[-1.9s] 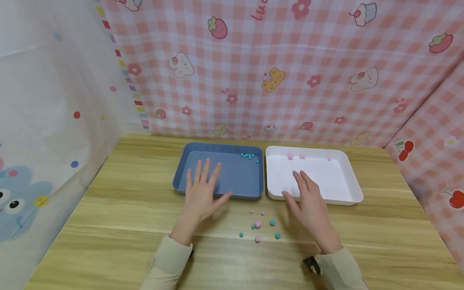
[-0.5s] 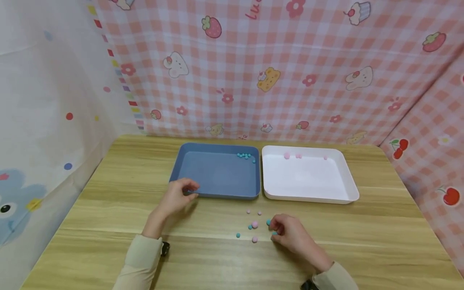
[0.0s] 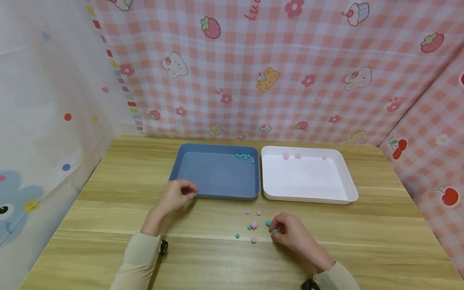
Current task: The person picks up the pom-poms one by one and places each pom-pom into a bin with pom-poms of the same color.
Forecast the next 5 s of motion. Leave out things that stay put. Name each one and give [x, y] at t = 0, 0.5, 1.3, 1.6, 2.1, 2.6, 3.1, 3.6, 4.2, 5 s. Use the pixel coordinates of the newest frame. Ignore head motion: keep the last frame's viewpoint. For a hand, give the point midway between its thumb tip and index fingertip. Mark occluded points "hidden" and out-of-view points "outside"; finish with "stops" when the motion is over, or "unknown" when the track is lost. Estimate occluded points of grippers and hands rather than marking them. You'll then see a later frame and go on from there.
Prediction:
large teal pom-pom: [275, 231] [271, 212] hidden hidden hidden hidden hidden hidden [192, 159] [192, 159]
right hand: [269, 228] [266, 210] [251, 186] [244, 178] [234, 170] [224, 163] [219, 157] [221, 148] [224, 146] [237, 160]

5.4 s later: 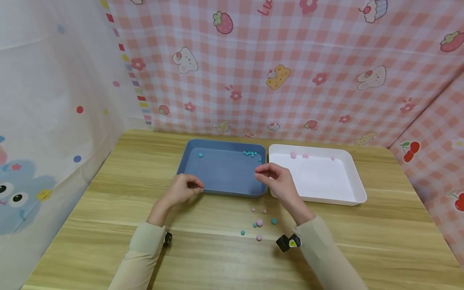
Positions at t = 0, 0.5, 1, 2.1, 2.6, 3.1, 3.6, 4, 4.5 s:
large teal pom-pom: [274, 221] [274, 221] [274, 221] [273, 222] [273, 219] [205, 236] [205, 236] [205, 236] [194, 240]
right hand: [253, 171] [266, 193] [269, 208] [269, 218] [270, 214] [263, 211] [210, 225] [193, 231] [196, 238]

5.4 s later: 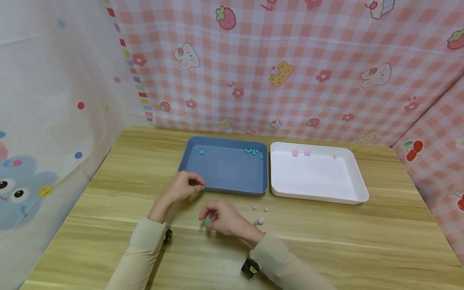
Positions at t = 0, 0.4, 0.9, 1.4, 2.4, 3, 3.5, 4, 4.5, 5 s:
large teal pom-pom: [207, 221] [224, 193] [234, 167] [236, 150] stops
right hand: [206, 219] [220, 190] [229, 165] [233, 148] [237, 140] [243, 149] [247, 169] [248, 194] [247, 213] [254, 215]

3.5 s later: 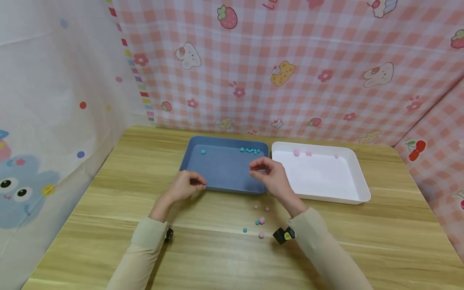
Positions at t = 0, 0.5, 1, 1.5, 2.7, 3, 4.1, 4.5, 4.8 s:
small teal pom-pom: [257, 222] [257, 222] [257, 222] [257, 222] [257, 219] [260, 205] [251, 168] [246, 158] hidden
right hand: [248, 168] [249, 193] [248, 213] [255, 215] [253, 215] [256, 203] [247, 166] [242, 156] [238, 151]

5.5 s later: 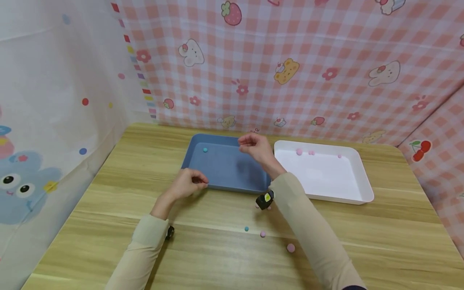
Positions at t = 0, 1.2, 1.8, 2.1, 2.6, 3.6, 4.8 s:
small teal pom-pom: [246, 229] [246, 229] [246, 229] [246, 229] [246, 229] [244, 227] [250, 168]
right hand: [238, 145] [241, 174] [243, 203] [242, 216] [242, 223] [243, 224] [246, 167]

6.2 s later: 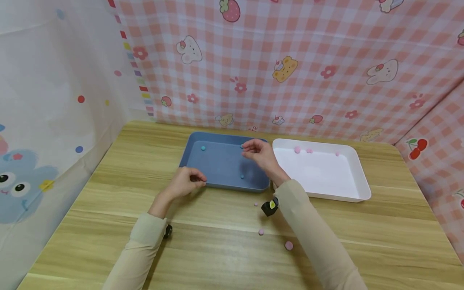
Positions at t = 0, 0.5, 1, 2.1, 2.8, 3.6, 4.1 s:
left hand: [205, 181] [205, 181] [207, 180] [252, 201] [265, 223] stops
right hand: [241, 150] [253, 153] [275, 161] [310, 177] [332, 184] [337, 191] [339, 194]

